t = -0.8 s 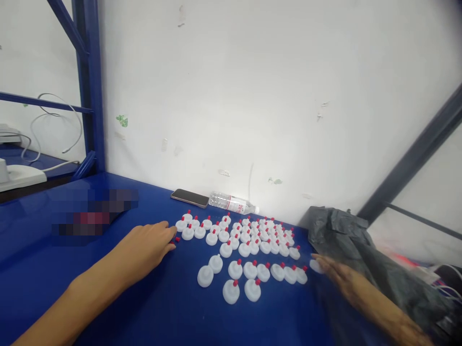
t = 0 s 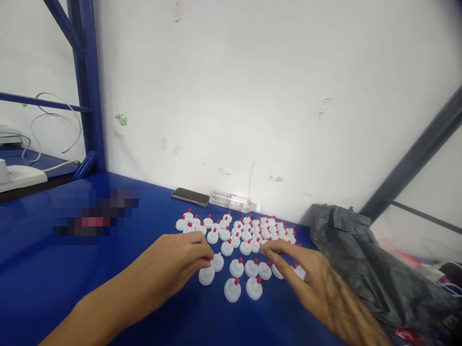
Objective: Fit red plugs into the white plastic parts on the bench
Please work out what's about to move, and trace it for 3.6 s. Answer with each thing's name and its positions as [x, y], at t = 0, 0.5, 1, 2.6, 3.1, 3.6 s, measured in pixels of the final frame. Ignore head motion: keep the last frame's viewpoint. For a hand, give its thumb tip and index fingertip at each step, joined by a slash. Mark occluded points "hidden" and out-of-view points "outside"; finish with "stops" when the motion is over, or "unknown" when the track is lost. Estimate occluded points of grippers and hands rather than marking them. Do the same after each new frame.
white plastic cap with spout: [206, 276] [213, 274] [221, 272] [233, 282] [223, 275] [190, 260]
small red plug: hidden hidden hidden [235, 264] [218, 251] [192, 251]
right hand: [267, 251]/[257, 257] [270, 250]/[256, 253] [250, 266]/[239, 239] [222, 276]/[220, 252] [217, 273]/[214, 235] [211, 288]/[207, 257]

